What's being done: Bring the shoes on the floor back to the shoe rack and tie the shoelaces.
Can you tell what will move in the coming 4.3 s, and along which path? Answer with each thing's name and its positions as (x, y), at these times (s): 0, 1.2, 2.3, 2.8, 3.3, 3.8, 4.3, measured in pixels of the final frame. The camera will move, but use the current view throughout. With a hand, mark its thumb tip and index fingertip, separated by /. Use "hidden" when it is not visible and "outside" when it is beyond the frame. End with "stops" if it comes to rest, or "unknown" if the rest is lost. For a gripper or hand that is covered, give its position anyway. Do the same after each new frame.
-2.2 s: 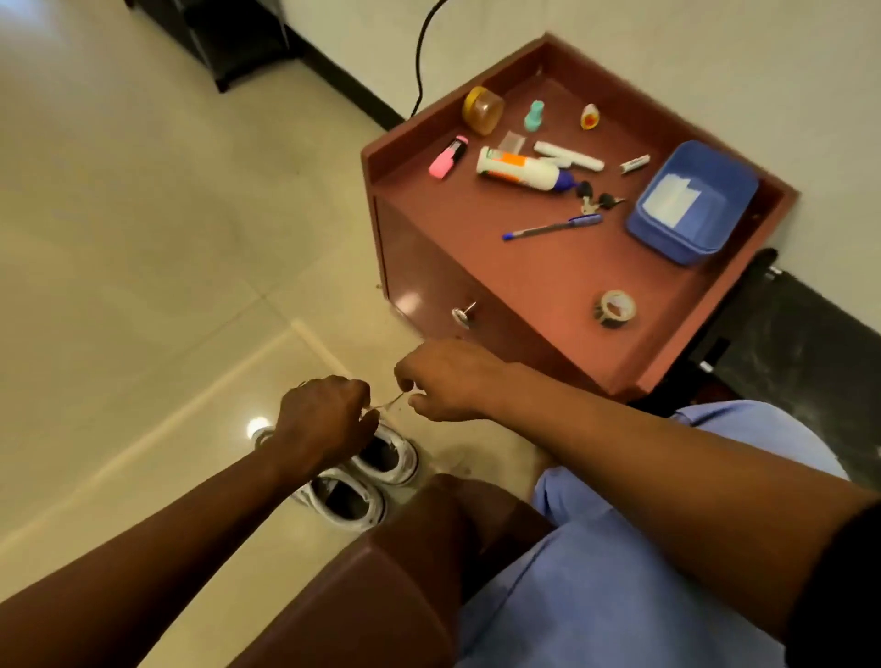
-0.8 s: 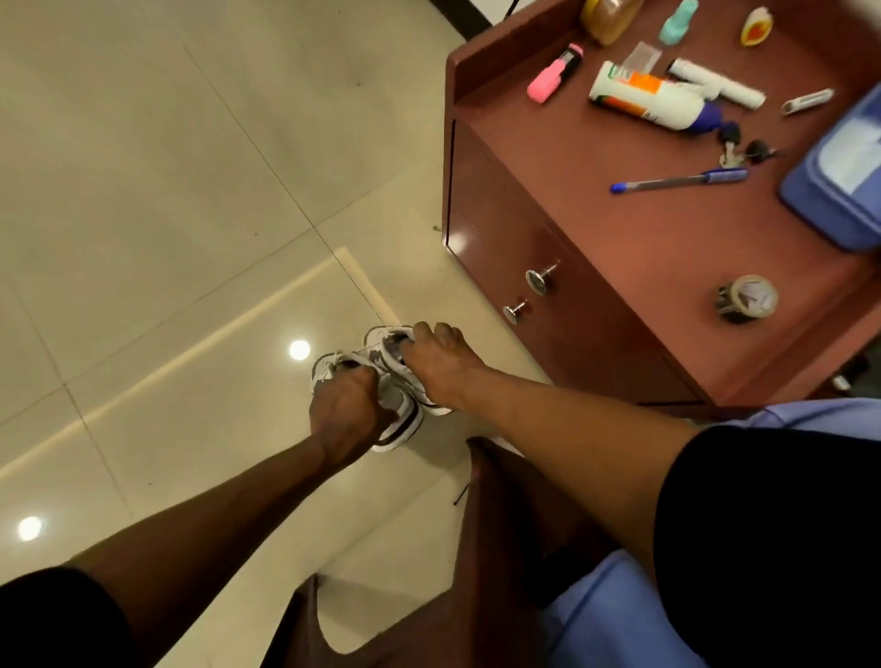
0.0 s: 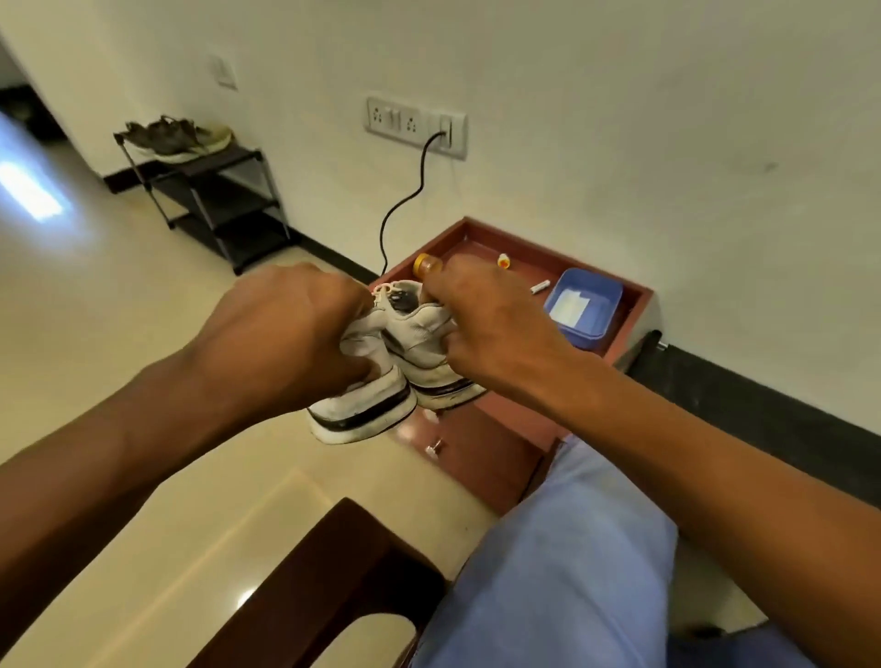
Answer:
white and grey sneaker: (358, 386) (753, 402) (721, 414) (721, 415) (736, 409) (712, 423) (712, 423)
white and grey sneaker: (427, 347) outside (851, 452) (847, 453) (878, 447) (836, 454) (833, 446)
left hand: (374, 354)/(344, 338) (728, 437)/(747, 437) (725, 467)/(719, 451) (735, 464)/(727, 458) (799, 458)/(745, 432) (804, 413)/(820, 399) (797, 411)/(804, 414)
right hand: (449, 332)/(430, 309) (815, 486)/(833, 459) (787, 499)/(786, 478) (783, 503)/(785, 482) (785, 463)/(821, 489) (855, 456)/(850, 435) (844, 444)/(839, 442)

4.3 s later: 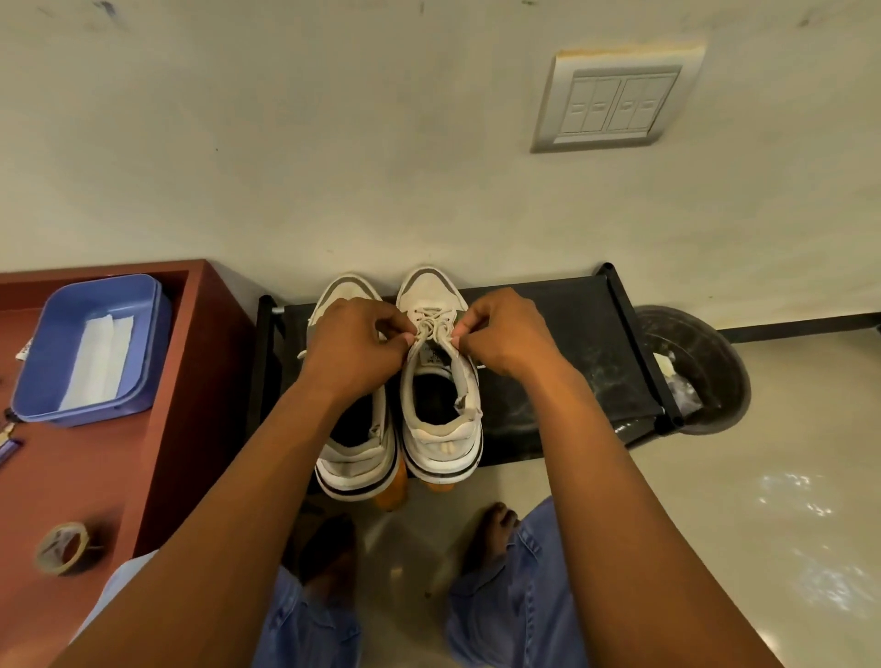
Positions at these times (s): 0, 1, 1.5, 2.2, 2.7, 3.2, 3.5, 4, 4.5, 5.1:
left hand: (406, 333)/(414, 331) (410, 320)/(411, 319) (411, 317)/(412, 312) (411, 334)/(415, 329) (383, 318)/(381, 318) (390, 322)/(391, 317) (413, 306)/(410, 314) (420, 331)/(427, 324) (413, 317)/(415, 311) (402, 333)/(404, 331)
right hand: (461, 339)/(455, 340) (453, 328)/(450, 325) (451, 317)/(447, 315) (451, 343)/(447, 338) (490, 326)/(489, 320) (490, 324)/(485, 319) (474, 316)/(463, 317) (444, 329)/(437, 328) (460, 324)/(452, 319) (464, 334)/(459, 332)

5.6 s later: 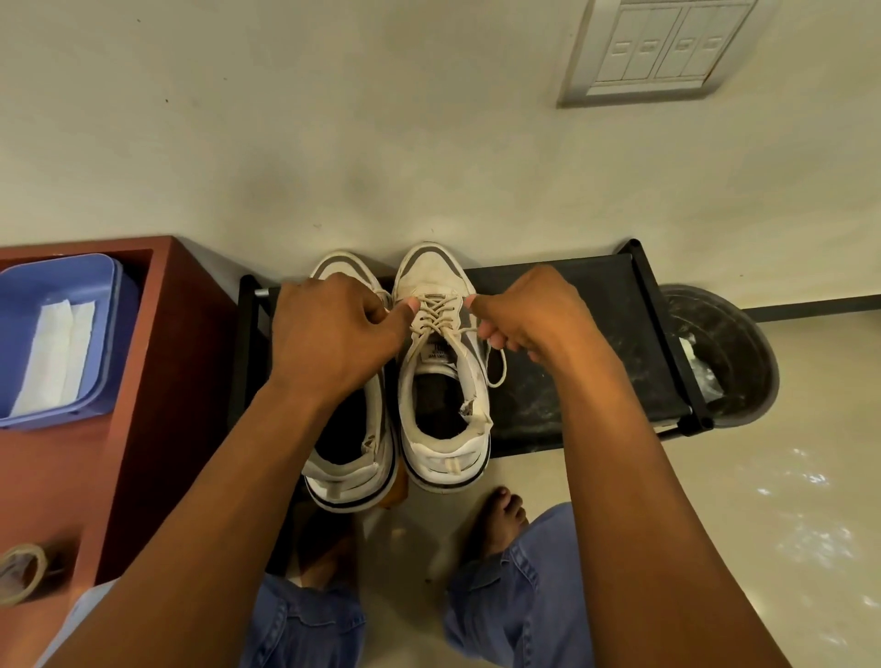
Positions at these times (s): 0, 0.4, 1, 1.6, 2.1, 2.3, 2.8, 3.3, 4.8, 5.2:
left hand: (417, 292)/(378, 347) (439, 302)/(416, 321) (399, 244)/(400, 240) (433, 291)/(431, 264) (417, 286)/(424, 276) (412, 286)/(420, 279) (403, 290)/(417, 279) (408, 291)/(420, 281) (367, 321)/(388, 324) (370, 323)/(386, 326)
right hand: (469, 300)/(484, 328) (452, 316)/(461, 322) (415, 293)/(399, 289) (440, 281)/(450, 254) (429, 295)/(426, 278) (429, 302)/(425, 289) (436, 314)/(416, 288) (422, 286)/(433, 285) (524, 323)/(522, 318) (519, 349)/(514, 350)

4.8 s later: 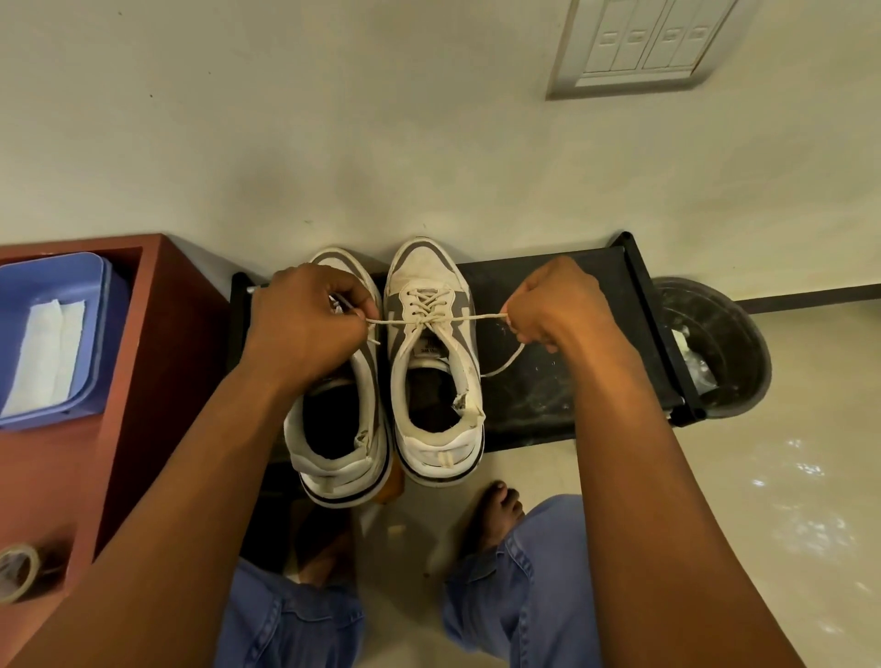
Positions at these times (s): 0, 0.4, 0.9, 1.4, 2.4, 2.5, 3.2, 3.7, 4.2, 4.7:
left hand: (358, 317)/(380, 320) (361, 319)/(378, 322) (412, 326)/(412, 319) (404, 321)/(403, 325) (401, 322)/(393, 339) (397, 314)/(384, 346) (406, 299)/(390, 333) (416, 279)/(418, 272) (421, 286)/(421, 267) (416, 295)/(408, 270)
right hand: (517, 317)/(514, 312) (511, 343)/(506, 345) (443, 341)/(444, 335) (457, 334)/(460, 336) (443, 286)/(453, 318) (440, 277)/(446, 308) (442, 279)/(442, 295) (435, 270)/(435, 291) (428, 271)/(436, 287) (421, 285)/(426, 279)

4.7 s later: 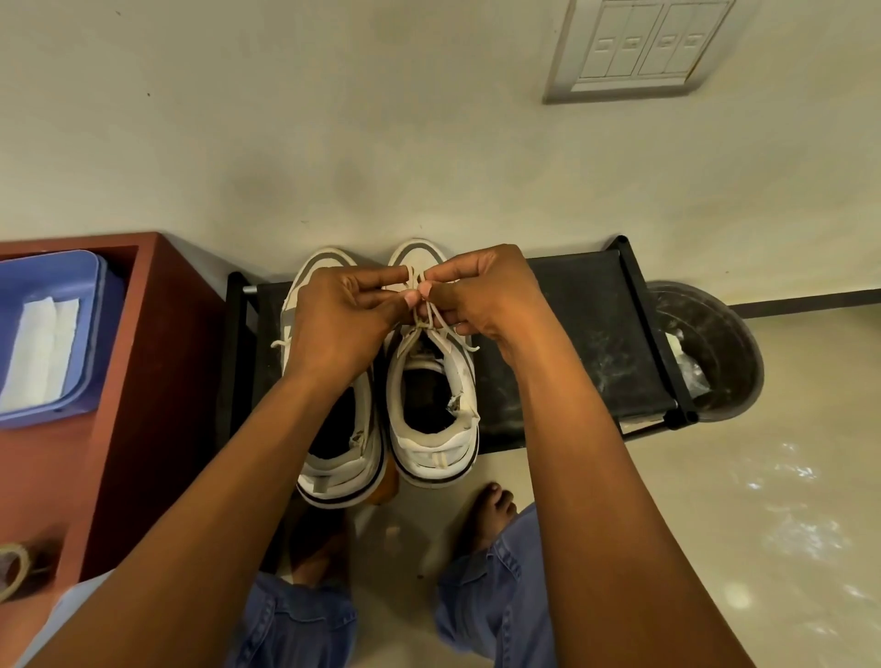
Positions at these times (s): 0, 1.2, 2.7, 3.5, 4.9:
left hand: (412, 297)/(404, 271) (413, 307)/(407, 263) (421, 310)/(417, 236) (419, 285)/(417, 268) (428, 307)/(418, 308)
right hand: (417, 286)/(422, 280) (416, 313)/(414, 265) (413, 303)/(425, 304) (424, 306)/(427, 297) (428, 306)/(427, 296)

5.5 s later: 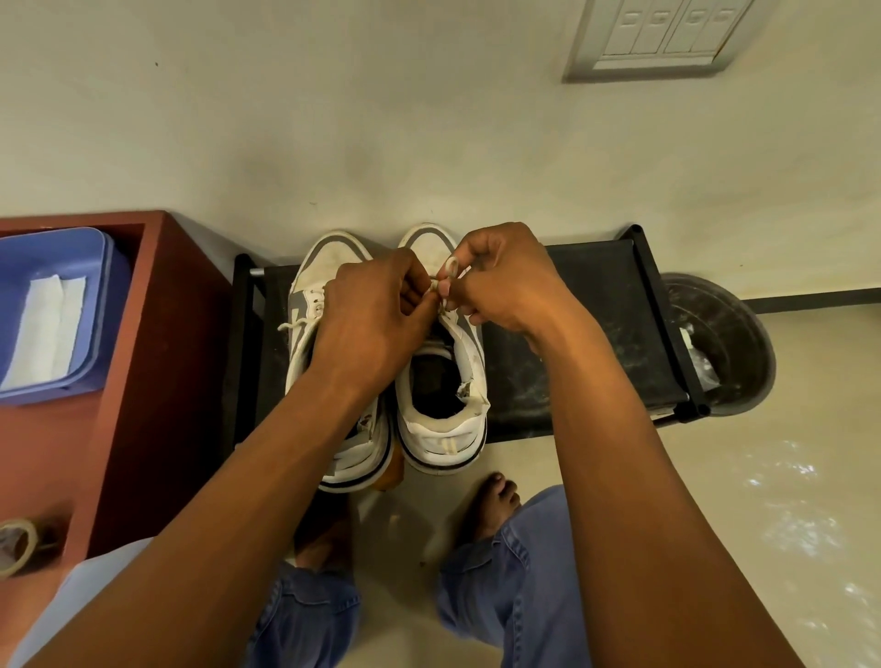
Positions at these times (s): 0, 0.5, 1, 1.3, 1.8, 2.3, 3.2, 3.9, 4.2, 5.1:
left hand: (440, 287)/(429, 286) (431, 289)/(425, 277) (431, 290)/(442, 285) (412, 306)/(428, 293) (403, 306)/(413, 293) (393, 309)/(392, 303) (325, 274)/(340, 269) (300, 317)/(306, 294) (314, 304)/(313, 295) (302, 303)/(308, 297)
right hand: (439, 291)/(445, 281) (445, 298)/(442, 282) (435, 294)/(440, 285) (442, 289)/(441, 286) (447, 297)/(446, 297) (452, 302)/(471, 294) (496, 276)/(458, 234) (360, 319)/(337, 286) (348, 314)/(338, 307) (353, 301)/(345, 297)

